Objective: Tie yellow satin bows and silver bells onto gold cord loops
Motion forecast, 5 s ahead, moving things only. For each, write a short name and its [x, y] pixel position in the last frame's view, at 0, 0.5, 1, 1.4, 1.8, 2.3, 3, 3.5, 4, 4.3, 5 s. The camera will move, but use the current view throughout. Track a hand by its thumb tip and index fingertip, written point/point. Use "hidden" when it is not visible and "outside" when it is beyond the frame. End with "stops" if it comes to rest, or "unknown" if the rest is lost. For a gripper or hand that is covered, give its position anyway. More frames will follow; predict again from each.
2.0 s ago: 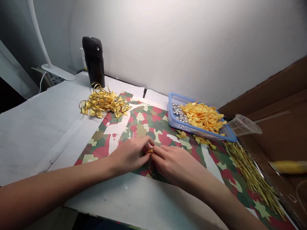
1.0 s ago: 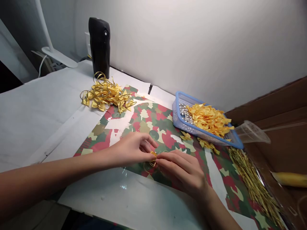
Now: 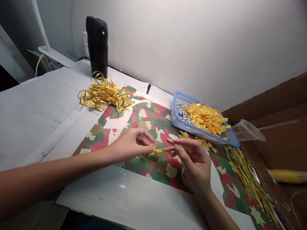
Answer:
yellow bow with bell and gold loop: [155, 152] [156, 143] [156, 140] [159, 139] [161, 139] [160, 141] [159, 141] [157, 137] [157, 143] [157, 154] [159, 149]
needle with yellow thread: [169, 149] [168, 144] [168, 141] hidden hidden hidden hidden hidden [165, 149] [163, 152] [158, 158]
left hand: [154, 152]/[153, 146] [156, 144]/[152, 142] [156, 140]/[149, 139] [160, 139]/[151, 137] [160, 141]/[151, 137] [158, 144]/[158, 142] [161, 144]/[155, 141] [160, 138]/[150, 134] [156, 145]/[147, 139] [152, 155]/[146, 152] [152, 151]/[145, 148]
right hand: [178, 146]/[178, 143] [175, 147]/[170, 146] [170, 141]/[168, 142] [161, 143]/[160, 148] [160, 143]/[161, 147] [159, 142]/[161, 145] [159, 144]/[157, 147] [161, 145]/[161, 141] [168, 149]/[166, 154] [166, 150]/[163, 156] [166, 163]/[160, 168]

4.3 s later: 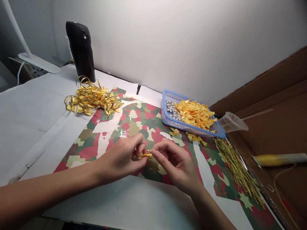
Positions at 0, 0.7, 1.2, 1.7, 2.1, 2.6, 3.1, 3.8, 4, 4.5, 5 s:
yellow bow with bell and gold loop: [146, 155] [148, 150] [152, 149] [147, 140] [148, 139] [148, 143] [147, 147] stops
needle with yellow thread: [151, 152] [147, 159] [160, 145] [155, 150] [152, 153] [155, 148] [159, 142] [160, 143] [164, 141] [158, 144] [153, 144]
left hand: [142, 157]/[135, 154] [142, 152]/[134, 150] [142, 150]/[134, 155] [148, 140]/[131, 135] [149, 141]/[131, 136] [149, 142]/[131, 139] [150, 145]/[131, 138] stops
right hand: [154, 151]/[152, 157] [154, 164]/[149, 169] [163, 146]/[164, 153] [160, 154]/[159, 162] [157, 156]/[155, 165] [151, 161]/[145, 167] [164, 143]/[162, 150] [163, 141]/[164, 147] [167, 138]/[166, 143] [160, 140]/[159, 147] [156, 143]/[154, 144]

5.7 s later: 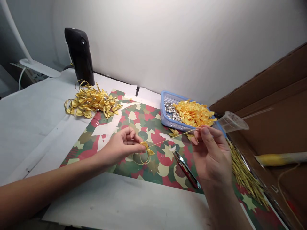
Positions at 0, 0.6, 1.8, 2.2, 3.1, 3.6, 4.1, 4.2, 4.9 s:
yellow bow with bell and gold loop: [146, 149] [144, 147] [144, 148] [144, 147] [141, 147] [139, 143] [138, 141] [138, 141] [144, 143]
needle with yellow thread: [204, 127] [223, 125] hidden hidden [259, 126] [285, 132] [296, 149] [297, 150] hidden
left hand: [147, 149]/[129, 140] [145, 146]/[128, 138] [147, 148]/[131, 140] [150, 147]/[134, 139] [145, 149]/[132, 137] [140, 143]/[131, 133] [139, 140]/[131, 132] [139, 140]/[131, 132] [144, 146]/[138, 137]
right hand: [204, 129]/[206, 129] [224, 125]/[229, 129] [148, 148]/[149, 152] [152, 145]/[152, 149] [253, 117]/[254, 126] [288, 138]/[274, 135] [300, 149]/[295, 145] [305, 148]/[299, 146] [151, 153]/[149, 157]

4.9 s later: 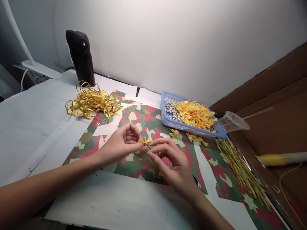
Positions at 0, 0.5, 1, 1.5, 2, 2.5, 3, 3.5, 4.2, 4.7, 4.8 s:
yellow bow with bell and gold loop: [145, 143] [144, 146] [144, 143] [145, 145] [146, 146] [145, 147] [145, 147] [146, 146] [145, 147] [142, 155] [140, 161]
left hand: [145, 146]/[138, 137] [146, 147]/[139, 140] [144, 145]/[139, 140] [146, 146]/[140, 144] [144, 148]/[142, 148] [143, 149]/[141, 149] [141, 148]/[141, 149] [141, 148]/[142, 151] [136, 149]/[138, 155] [138, 155]/[141, 158] [136, 159]/[141, 164]
right hand: [152, 153]/[149, 157] [151, 151]/[148, 154] [149, 148]/[149, 149] [146, 147]/[146, 152] [148, 147]/[149, 150] [149, 146]/[149, 150] [147, 147]/[149, 151] [146, 149]/[146, 155] [145, 149]/[142, 154] [145, 161]/[141, 158] [144, 168]/[139, 161]

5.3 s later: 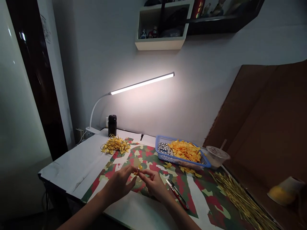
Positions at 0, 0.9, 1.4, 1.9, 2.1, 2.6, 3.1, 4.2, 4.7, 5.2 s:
yellow bow with bell and gold loop: [137, 172] [139, 182] [138, 182] [140, 183] [140, 182] [138, 184] [138, 182] [139, 187] [138, 179] [138, 178]
left hand: [134, 177]/[138, 175] [136, 179]/[136, 179] [133, 181]/[136, 182] [133, 183]/[136, 184] [133, 183]/[136, 185] [133, 183]/[136, 186] [133, 183]/[136, 185] [139, 185]/[140, 188] [137, 182]/[135, 184] [136, 182]/[133, 186]
right hand: [138, 172]/[136, 178] [141, 175]/[146, 183] [138, 185]/[146, 190] [141, 180]/[150, 188] [143, 174]/[149, 185] [139, 177]/[143, 187] [140, 182]/[138, 183] [142, 181]/[142, 181] [140, 184]/[139, 188] [141, 183]/[140, 188]

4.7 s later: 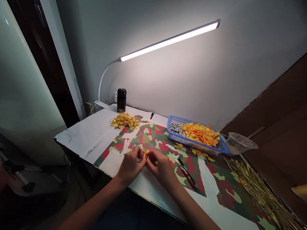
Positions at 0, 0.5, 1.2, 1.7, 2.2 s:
yellow bow with bell and gold loop: [145, 153] [145, 152] [145, 153] [140, 150] [143, 149]
left hand: [143, 156]/[141, 158] [143, 155]/[140, 159] [142, 155]/[140, 161] [137, 152]/[132, 157] [139, 155]/[136, 162]
right hand: [146, 157]/[146, 161] [148, 157]/[147, 161] [147, 157]/[147, 160] [163, 159]/[165, 165] [183, 162]/[186, 164]

